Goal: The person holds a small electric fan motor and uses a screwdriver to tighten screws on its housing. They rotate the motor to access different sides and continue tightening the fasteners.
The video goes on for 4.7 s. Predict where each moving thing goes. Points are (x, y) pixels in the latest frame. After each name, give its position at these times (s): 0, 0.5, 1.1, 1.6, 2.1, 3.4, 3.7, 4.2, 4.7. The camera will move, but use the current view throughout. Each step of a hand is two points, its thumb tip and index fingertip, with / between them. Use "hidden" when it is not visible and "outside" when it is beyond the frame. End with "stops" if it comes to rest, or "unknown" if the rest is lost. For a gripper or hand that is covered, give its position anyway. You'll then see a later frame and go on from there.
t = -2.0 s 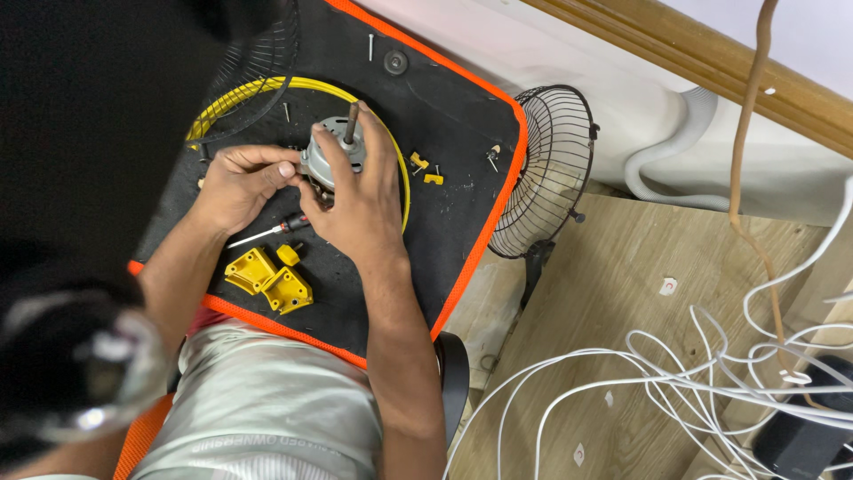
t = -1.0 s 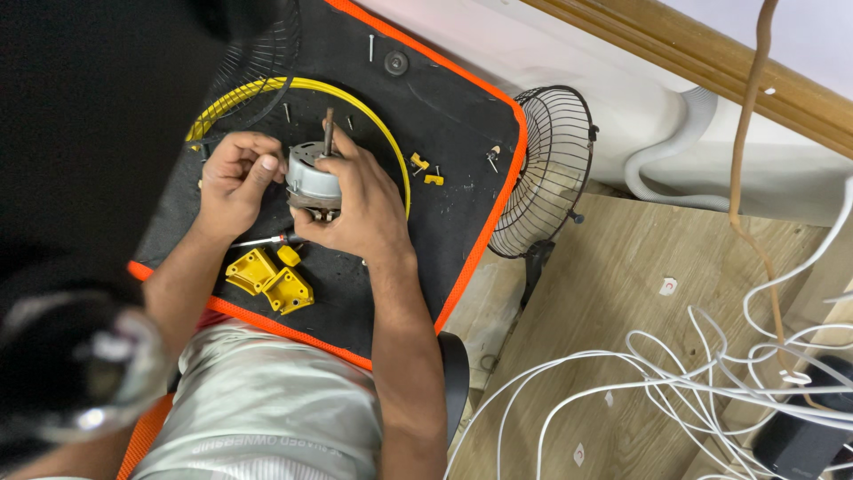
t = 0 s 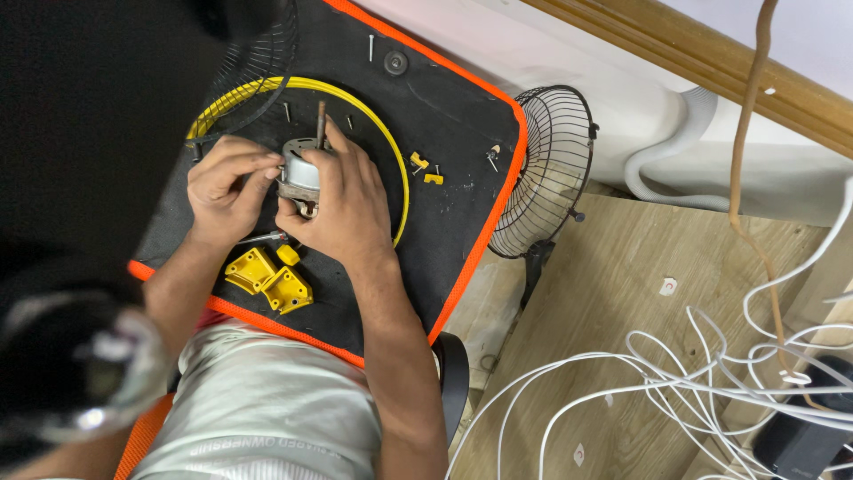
grey metal fan motor: (305, 173) (304, 174) (295, 158) (301, 160) (308, 169) (305, 173) (303, 173) (297, 176) (295, 176)
left hand: (278, 165)/(275, 159) (277, 176)/(266, 155) (272, 150)/(262, 128) (267, 159)/(254, 139) (276, 169)/(262, 146) (269, 173)/(253, 127) (270, 170)/(253, 111) (266, 163)/(304, 142) (260, 160)/(299, 152)
right hand: (284, 195)/(309, 150) (284, 197)/(307, 150) (280, 181)/(280, 141) (276, 187)/(275, 164) (280, 195)/(280, 176) (275, 199)/(272, 174) (273, 194)/(274, 171) (275, 197)/(280, 179) (276, 197)/(279, 180)

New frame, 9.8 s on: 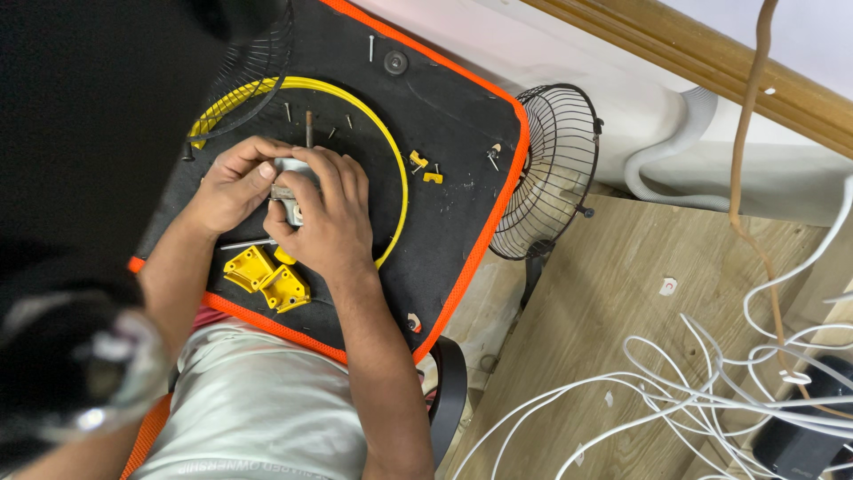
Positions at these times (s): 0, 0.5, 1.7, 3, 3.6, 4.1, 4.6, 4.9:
left hand: (272, 164)/(289, 156) (271, 165)/(289, 157) (271, 168)/(288, 156) (271, 184)/(283, 160) (274, 186)/(280, 177) (276, 191)/(273, 178) (275, 186)/(267, 182) (272, 184)/(270, 177)

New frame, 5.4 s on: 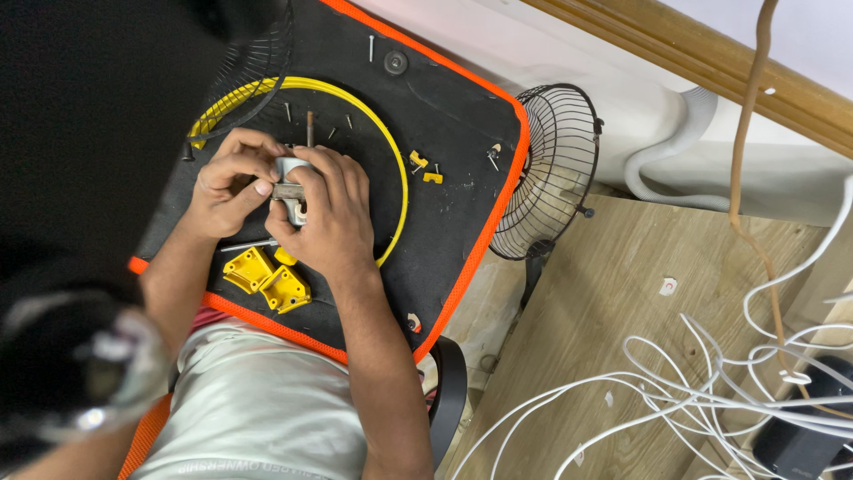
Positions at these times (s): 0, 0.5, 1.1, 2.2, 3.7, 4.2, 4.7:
grey metal fan motor: (295, 185) (294, 185) (302, 185) (295, 155) (301, 151) stops
red and black screwdriver: (256, 243) (256, 243) (256, 243) (256, 243) (289, 234) (288, 223) (295, 199)
left hand: (272, 183)/(276, 178) (264, 176)/(268, 178) (280, 212)/(296, 171) (291, 202)/(268, 140) (271, 182)/(269, 141) (270, 186)/(268, 142) (293, 198)/(270, 135)
right hand: (277, 198)/(293, 172) (277, 198)/(294, 172) (282, 200)/(303, 175) (308, 239)/(321, 201) (305, 248)/(303, 222) (303, 241)/(313, 219) (315, 223)/(305, 189)

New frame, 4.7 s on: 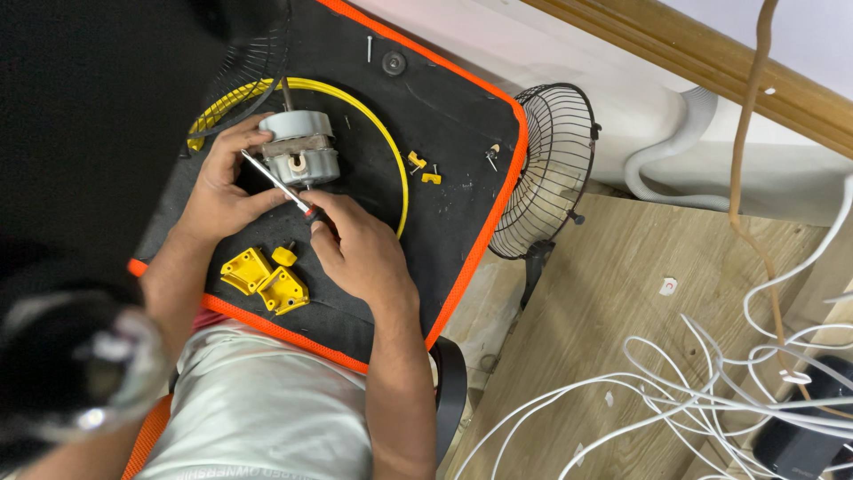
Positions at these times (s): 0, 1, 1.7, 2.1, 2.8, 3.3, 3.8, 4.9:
grey metal fan motor: (299, 148) (296, 148) (299, 147) (300, 147) (301, 147) (302, 147) (302, 147) (318, 142)
red and black screwdriver: (296, 200) (305, 239) (308, 246) (303, 247) (304, 242) (300, 248) (326, 229) (360, 191)
left hand: (294, 199)/(271, 136) (293, 194)/(265, 135) (296, 195)/(267, 136) (296, 192)/(269, 138) (299, 192)/(272, 137) (301, 195)/(265, 138) (300, 191)/(266, 138) (298, 150)/(288, 109)
right hand: (316, 223)/(306, 190) (282, 236)/(300, 239) (293, 224)/(288, 198) (287, 219)/(286, 198) (290, 216)/(293, 201) (297, 222)/(280, 213) (289, 203)/(300, 208) (349, 169)/(328, 157)

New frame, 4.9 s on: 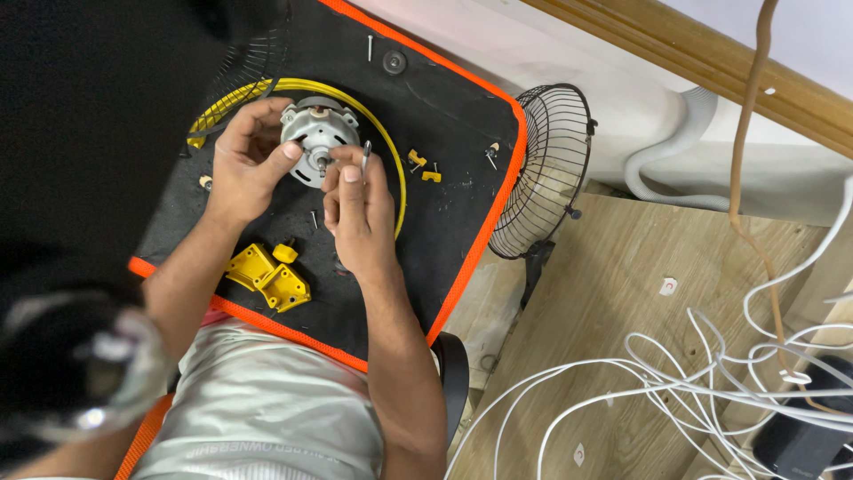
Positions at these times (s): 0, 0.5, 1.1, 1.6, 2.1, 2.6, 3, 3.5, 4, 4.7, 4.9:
red and black screwdriver: (360, 187) (336, 161) (321, 208) (318, 221) (327, 226) (331, 241) (334, 239) (321, 226) (336, 212) (335, 219) (311, 231)
left hand: (298, 148)/(288, 106) (282, 148)/(280, 105) (277, 156)/(284, 111) (273, 155)/(281, 107) (289, 169)/(288, 114) (295, 177)/(294, 118) (300, 182)/(302, 118) (308, 183)/(300, 113) (315, 186)/(294, 114) stops
right hand: (349, 167)/(328, 154) (322, 147)/(306, 113) (343, 146)/(326, 128) (321, 152)/(314, 136) (287, 160)/(294, 151) (286, 173)/(306, 181) (294, 169)/(311, 176) (284, 160)/(301, 156) (287, 153)/(293, 138) (286, 151)/(299, 147) (285, 147)/(303, 153)

